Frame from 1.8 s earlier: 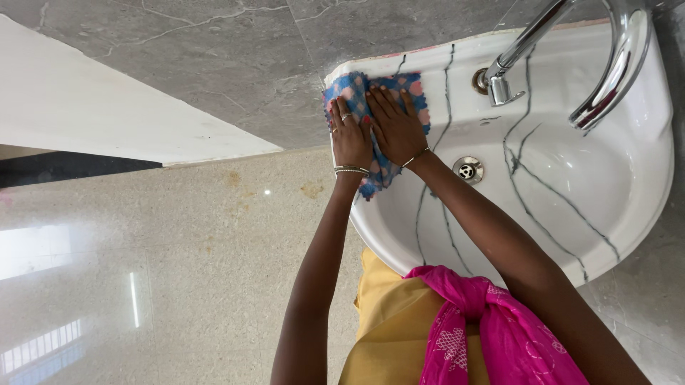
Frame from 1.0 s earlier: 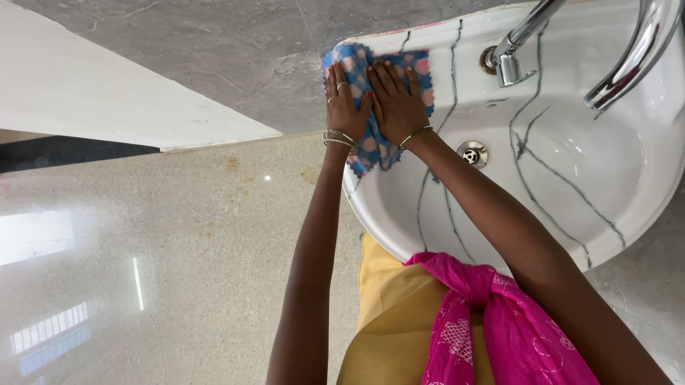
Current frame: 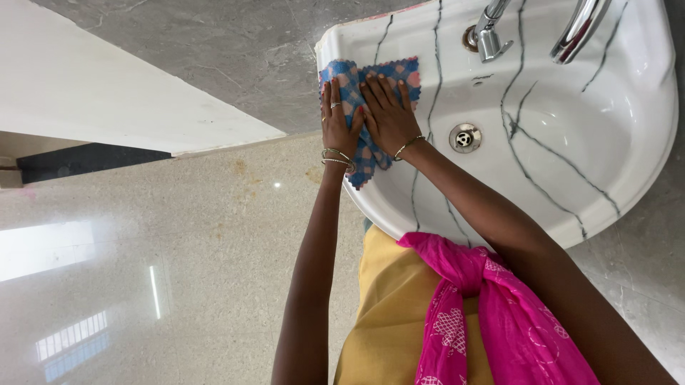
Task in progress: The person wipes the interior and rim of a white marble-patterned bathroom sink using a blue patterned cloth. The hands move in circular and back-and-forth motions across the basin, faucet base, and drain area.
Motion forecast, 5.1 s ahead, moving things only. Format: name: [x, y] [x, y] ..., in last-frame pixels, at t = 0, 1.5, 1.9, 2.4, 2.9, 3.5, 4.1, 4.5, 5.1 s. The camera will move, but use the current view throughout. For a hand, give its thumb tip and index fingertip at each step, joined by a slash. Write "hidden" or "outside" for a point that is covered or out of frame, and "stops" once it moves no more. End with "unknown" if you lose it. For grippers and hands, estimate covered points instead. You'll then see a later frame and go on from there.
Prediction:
blue patterned cloth: [365, 109] [366, 159] [375, 166] [390, 170] [407, 188] [434, 208] [453, 212] [465, 217] [483, 219]
left hand: [361, 108]/[332, 79] [371, 155]/[351, 130] [384, 163]/[361, 136] [396, 171]/[379, 144] [408, 189]/[395, 169] [431, 204]/[416, 190] [451, 209]/[431, 204] [459, 216]/[440, 215] [479, 218]/[459, 213]
right hand: [367, 112]/[365, 86] [376, 172]/[373, 144] [385, 193]/[378, 163] [391, 212]/[391, 168] [402, 228]/[401, 187] [425, 242]/[424, 206] [447, 247]/[447, 215] [460, 252]/[462, 222] [478, 249]/[479, 219]

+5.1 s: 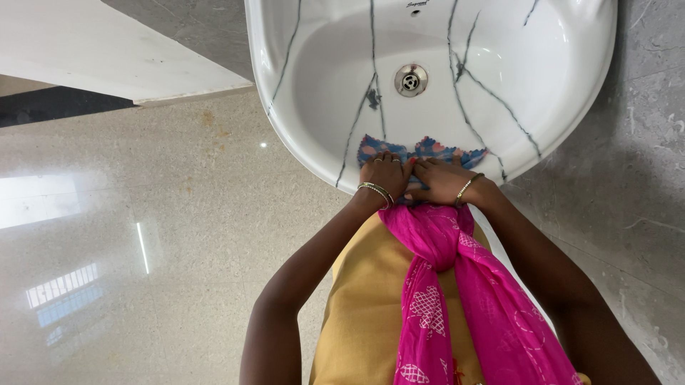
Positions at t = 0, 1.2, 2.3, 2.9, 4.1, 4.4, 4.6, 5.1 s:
blue patterned cloth: [417, 166] [453, 163] [483, 139] [499, 129] [532, 75] [547, 60] [551, 44] [560, 22]
left hand: [412, 164]/[397, 161] [444, 172]/[449, 157] [472, 149]/[474, 130] [488, 137]/[493, 119] [532, 84]/[527, 53] [540, 61]/[530, 33] [553, 42]/[535, 12] [577, 30]/outside
right hand: [407, 197]/[415, 166] [451, 193]/[452, 169] [488, 147]/[490, 142] [508, 130]/[510, 124] [551, 83]/[561, 42] [561, 70]/[577, 25] [563, 53]/[580, 9] [570, 27]/outside

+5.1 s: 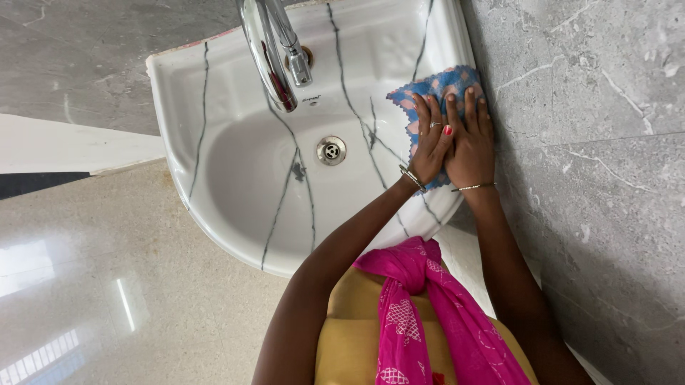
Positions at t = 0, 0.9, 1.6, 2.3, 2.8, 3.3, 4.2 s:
blue patterned cloth: [436, 121] [425, 94] [420, 77] [415, 62] [409, 67] [390, 64] [372, 74]
left hand: [449, 128]/[433, 96] [458, 104]/[423, 66] [436, 81]/[419, 44] [423, 69]/[407, 31] [408, 70]/[392, 36] [383, 73]/[367, 42] [364, 81]/[343, 52]
right hand: [443, 126]/[452, 94] [438, 106]/[446, 62] [439, 81]/[437, 38] [428, 61]/[428, 20] [418, 60]/[419, 23] [384, 68]/[392, 33] [367, 80]/[362, 52]

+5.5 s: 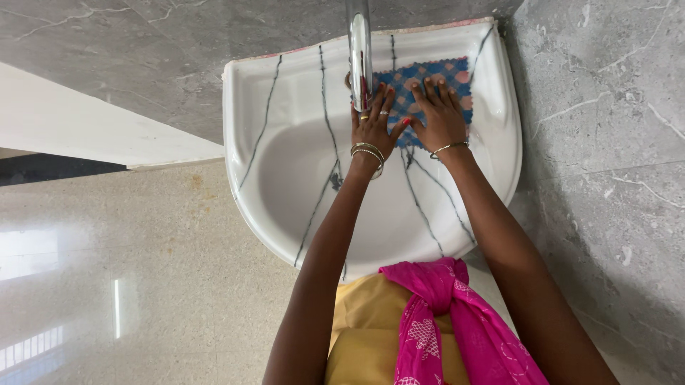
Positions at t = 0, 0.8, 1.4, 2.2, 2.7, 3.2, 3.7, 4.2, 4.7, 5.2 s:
blue patterned cloth: [412, 104] [374, 110] [347, 112] [312, 113] [301, 104] [300, 101] [303, 91] [307, 92] [304, 88] [303, 102]
left hand: [410, 121]/[393, 88] [370, 130]/[355, 98] [348, 127]/[333, 99] [314, 124]/[300, 99] [297, 109]/[288, 84] [294, 101]/[276, 83] [291, 90]/[283, 63] [296, 93]/[284, 64] [291, 91]/[266, 71] [293, 107]/[269, 86]
right hand: [410, 120]/[414, 85] [374, 133]/[378, 103] [351, 139]/[355, 98] [317, 130]/[312, 100] [304, 104]/[301, 80] [295, 102]/[289, 79] [300, 87]/[307, 54] [301, 86]/[310, 54] [301, 87]/[321, 56] [298, 100]/[313, 72]

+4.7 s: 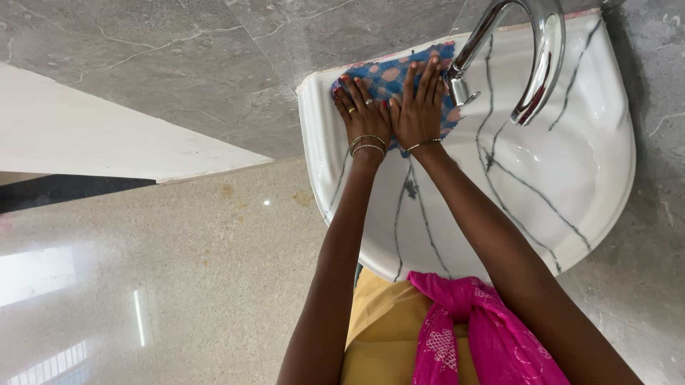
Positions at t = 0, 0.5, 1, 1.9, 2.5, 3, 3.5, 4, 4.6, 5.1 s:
blue patterned cloth: [395, 96] [392, 111] [392, 119] [377, 150] [361, 165] [348, 153] [347, 142] [346, 142] [344, 156] [347, 167]
left hand: [382, 100]/[354, 80] [380, 117]/[355, 96] [380, 130]/[355, 109] [370, 176]/[354, 152] [352, 190]/[335, 166] [329, 152]/[309, 132] [335, 138]/[307, 119] [333, 133]/[306, 112] [338, 148]/[309, 125] [342, 163]/[324, 150]
right hand: [391, 95]/[417, 62] [389, 110]/[405, 80] [386, 124]/[386, 96] [369, 162]/[365, 140] [355, 176]/[348, 155] [342, 151]/[341, 125] [338, 139]/[337, 112] [340, 141]/[339, 114] [344, 160]/[342, 132] [347, 178]/[348, 147]

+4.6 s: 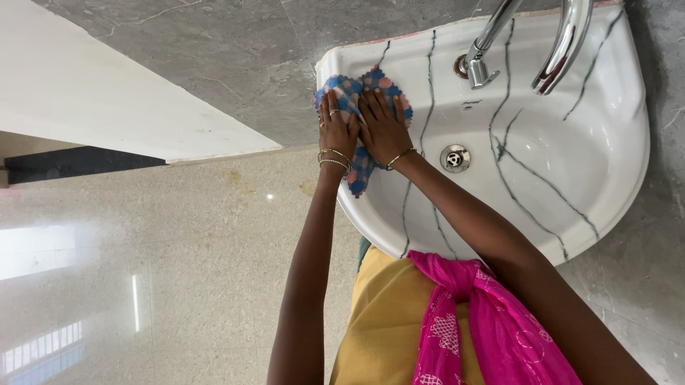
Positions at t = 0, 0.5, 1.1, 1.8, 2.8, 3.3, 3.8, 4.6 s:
blue patterned cloth: [361, 122] [364, 133] [361, 146] [361, 176] [388, 209] [409, 217] [432, 223] [463, 230]
left hand: [355, 115]/[328, 91] [358, 129]/[342, 115] [356, 152]/[335, 127] [362, 179]/[340, 151] [395, 212]/[371, 188] [416, 217]/[391, 195] [432, 224]/[407, 203] [460, 233]/[439, 223]
right hand: [361, 125]/[361, 98] [364, 143]/[365, 114] [366, 161]/[366, 131] [368, 195]/[366, 164] [401, 248]/[392, 209] [425, 254]/[413, 223] [439, 256]/[430, 229] [469, 262]/[462, 238]

